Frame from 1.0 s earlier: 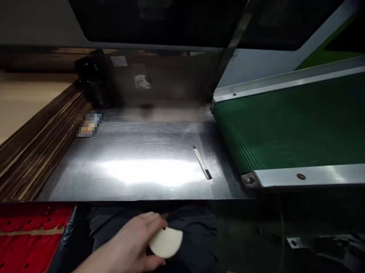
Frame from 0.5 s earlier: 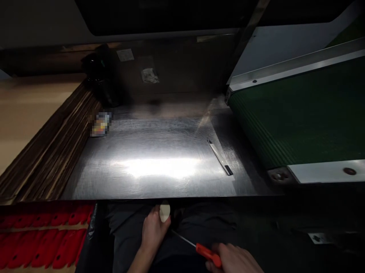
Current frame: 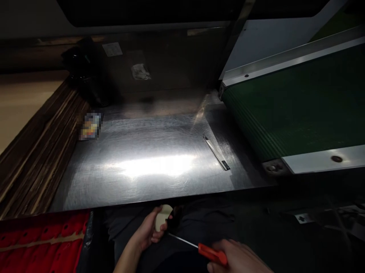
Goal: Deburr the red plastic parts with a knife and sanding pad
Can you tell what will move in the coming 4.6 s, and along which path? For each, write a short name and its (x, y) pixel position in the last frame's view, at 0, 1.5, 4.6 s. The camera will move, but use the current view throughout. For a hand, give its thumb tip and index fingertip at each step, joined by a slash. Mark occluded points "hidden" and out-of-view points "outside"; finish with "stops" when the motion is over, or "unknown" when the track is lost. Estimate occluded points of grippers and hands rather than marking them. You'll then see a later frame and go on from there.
round cream sanding pad: (163, 217) (175, 164) (221, 156)
red-handled deburring tool: hidden (241, 193) (278, 224)
left hand: (162, 202)/(171, 218) (181, 172)/(174, 158) (217, 162)/(221, 154)

